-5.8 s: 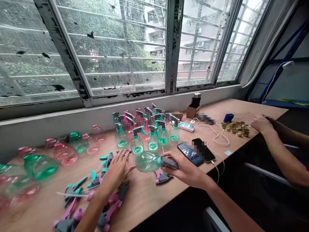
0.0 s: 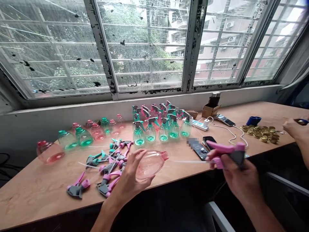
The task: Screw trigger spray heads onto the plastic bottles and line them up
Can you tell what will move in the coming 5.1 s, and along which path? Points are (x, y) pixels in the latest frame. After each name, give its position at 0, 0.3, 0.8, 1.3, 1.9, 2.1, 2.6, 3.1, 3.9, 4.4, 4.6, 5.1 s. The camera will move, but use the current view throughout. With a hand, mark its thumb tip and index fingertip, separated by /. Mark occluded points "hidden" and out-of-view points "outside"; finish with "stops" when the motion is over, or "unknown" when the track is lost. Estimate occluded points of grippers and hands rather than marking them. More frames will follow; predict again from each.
clear pink plastic bottle: (150, 165) (161, 165) (158, 157) (160, 164) (157, 153) (151, 165) (157, 158) (142, 153) (138, 148) stops
pink and grey trigger spray head: (232, 155) (223, 143) (192, 151) (200, 172) (195, 149) (186, 179) (181, 147) (138, 140) (135, 135) stops
clear pink plastic bottle: (50, 153) (50, 153) (50, 153) (50, 153) (50, 153) (50, 153) (50, 153) (50, 153) (49, 153) (66, 163) (77, 169) (127, 165)
pink and grey trigger spray head: (124, 168) (124, 168) (124, 168) (124, 168) (124, 168) (124, 168) (124, 168) (124, 168) (124, 168) (142, 179) (147, 193) (235, 141)
left hand: (150, 173)/(147, 151) (162, 176)/(160, 151) (159, 170)/(142, 141) (149, 164)/(149, 153) (150, 170)/(136, 139) (139, 151)/(142, 143) (161, 166)/(151, 149) (146, 152)/(141, 145) (55, 143)/(40, 140) unknown
right hand: (216, 158)/(210, 155) (212, 144)/(207, 145) (181, 159)/(178, 151) (182, 175)/(178, 160) (178, 161)/(177, 154) (168, 181)/(170, 166) (168, 154)/(173, 160) (146, 161)/(148, 148) (134, 176)/(120, 173) (138, 201)/(134, 177) (147, 195)/(139, 188) (218, 145)/(211, 142)

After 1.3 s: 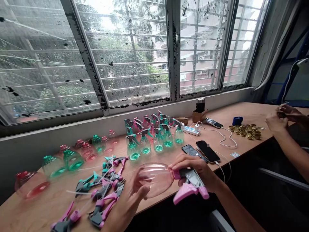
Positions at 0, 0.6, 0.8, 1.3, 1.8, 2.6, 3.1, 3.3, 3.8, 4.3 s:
clear pink plastic bottle: (154, 179) (149, 169) (144, 182) (151, 173) (138, 169) (133, 164) stops
pink and grey trigger spray head: (192, 182) (186, 158) (180, 191) (174, 157) (134, 155) (130, 151) stops
clear pink plastic bottle: (32, 185) (32, 185) (32, 185) (32, 185) (32, 185) (34, 185) (54, 194) (67, 200) (122, 185) (145, 179)
pink and grey trigger spray head: (120, 189) (120, 189) (120, 189) (120, 189) (120, 189) (120, 189) (140, 199) (146, 215) (217, 146) (182, 159)
left hand: (145, 181)/(145, 168) (146, 187)/(130, 155) (133, 168)/(136, 159) (158, 181)/(147, 164) (143, 167)/(137, 159) (42, 171)/(24, 171) unknown
right hand: (177, 188)/(172, 172) (172, 173)/(171, 166) (165, 196)/(165, 179) (163, 167)/(170, 172) (144, 177)/(145, 162) (132, 197)/(116, 196) (138, 227)/(132, 197) (147, 217)/(138, 210) (206, 151)/(200, 149) (177, 166)/(171, 168)

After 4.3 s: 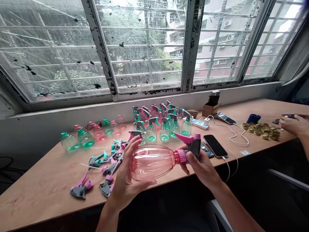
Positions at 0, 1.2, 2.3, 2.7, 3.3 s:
clear pink plastic bottle: (153, 162) (158, 143) (160, 153) (162, 157) (156, 143)
pink and grey trigger spray head: (192, 147) (184, 141) (185, 138) (164, 142) (153, 131)
left hand: (154, 180)/(139, 141) (145, 160)/(142, 146) (163, 170)/(154, 148) (168, 168)/(159, 153) (111, 185)/(113, 174)
right hand: (186, 153)/(178, 155) (183, 140)/(176, 152) (178, 140)/(185, 151) (162, 158)/(166, 152) (157, 153)/(163, 140)

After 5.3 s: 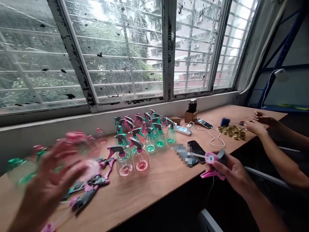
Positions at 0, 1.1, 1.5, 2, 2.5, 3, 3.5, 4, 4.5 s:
clear pink plastic bottle: (80, 158) (145, 185) (141, 177) (139, 171) (135, 179) (132, 184) (126, 194) (138, 194) (164, 171)
pink and grey trigger spray head: (214, 164) (179, 177) (176, 182) (173, 182) (176, 183) (171, 184) (162, 191) (190, 185) (170, 151)
left hand: (96, 173)/(82, 148) (153, 203)/(140, 172) (135, 183)/(121, 161) (135, 193)/(124, 168) (125, 198)/(121, 166) (126, 208)/(113, 162) (130, 197)/(117, 172) (127, 212)/(123, 180) (142, 226)/(143, 203)
right hand: (212, 162)/(206, 157) (170, 183)/(167, 174) (168, 188)/(164, 177) (162, 173)/(163, 175) (163, 188)/(164, 179) (159, 184)/(161, 181) (153, 185)/(153, 188) (186, 172)/(169, 176) (166, 174)/(167, 158)

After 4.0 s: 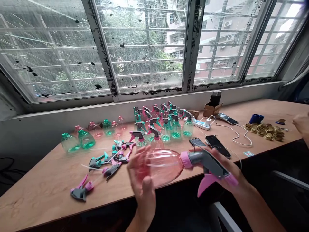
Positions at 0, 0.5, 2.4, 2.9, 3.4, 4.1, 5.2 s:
clear pink plastic bottle: (161, 167) (179, 157) (172, 143) stops
pink and grey trigger spray head: (210, 168) (186, 140) (173, 131) stops
clear green plastic bottle: (86, 139) (86, 139) hidden (148, 177) (156, 164) (154, 150) (151, 149)
teal and grey trigger spray head: (96, 162) (96, 162) (77, 132) (246, 128) (184, 156) (199, 167) (197, 159)
left hand: (151, 179)/(145, 156) (158, 196)/(159, 180) unknown
right hand: (205, 158)/(185, 161) (180, 160)/(182, 147) (75, 140)/(79, 119) (217, 135)/(228, 109) (176, 163)/(174, 158) (178, 164)/(179, 151) (176, 160)/(177, 154)

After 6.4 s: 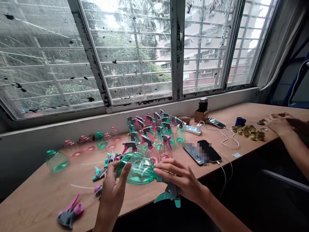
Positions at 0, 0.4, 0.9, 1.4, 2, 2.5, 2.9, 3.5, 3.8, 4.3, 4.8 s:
clear green plastic bottle: (137, 169) (141, 161) (187, 199) (187, 161) (176, 147) stops
teal and grey trigger spray head: (170, 192) (178, 165) (211, 179) (188, 140) (174, 134) stops
smartphone with lit screen: (196, 153) (196, 153) (196, 153) (196, 153) (196, 153) (195, 154) (197, 160) (191, 167) stops
left hand: (129, 161)/(125, 164) (137, 169)/(128, 157) (197, 231)/(178, 179) (197, 179)/(181, 160) (203, 200)/(194, 175) (203, 202)/(196, 176) (210, 218)/(202, 183) (187, 201)/(183, 178) (129, 189)/(127, 179) (63, 166)/(52, 166) (65, 160)/(55, 161)
right hand: (162, 181)/(153, 171) (165, 164)/(168, 179) (205, 184)/(205, 183) (182, 146)/(193, 149) (183, 138)/(189, 133) (188, 153)/(196, 144) (192, 158)/(199, 147) (188, 147)/(195, 149) (189, 148)/(187, 147) (194, 153)/(192, 150) (119, 196)/(109, 192)

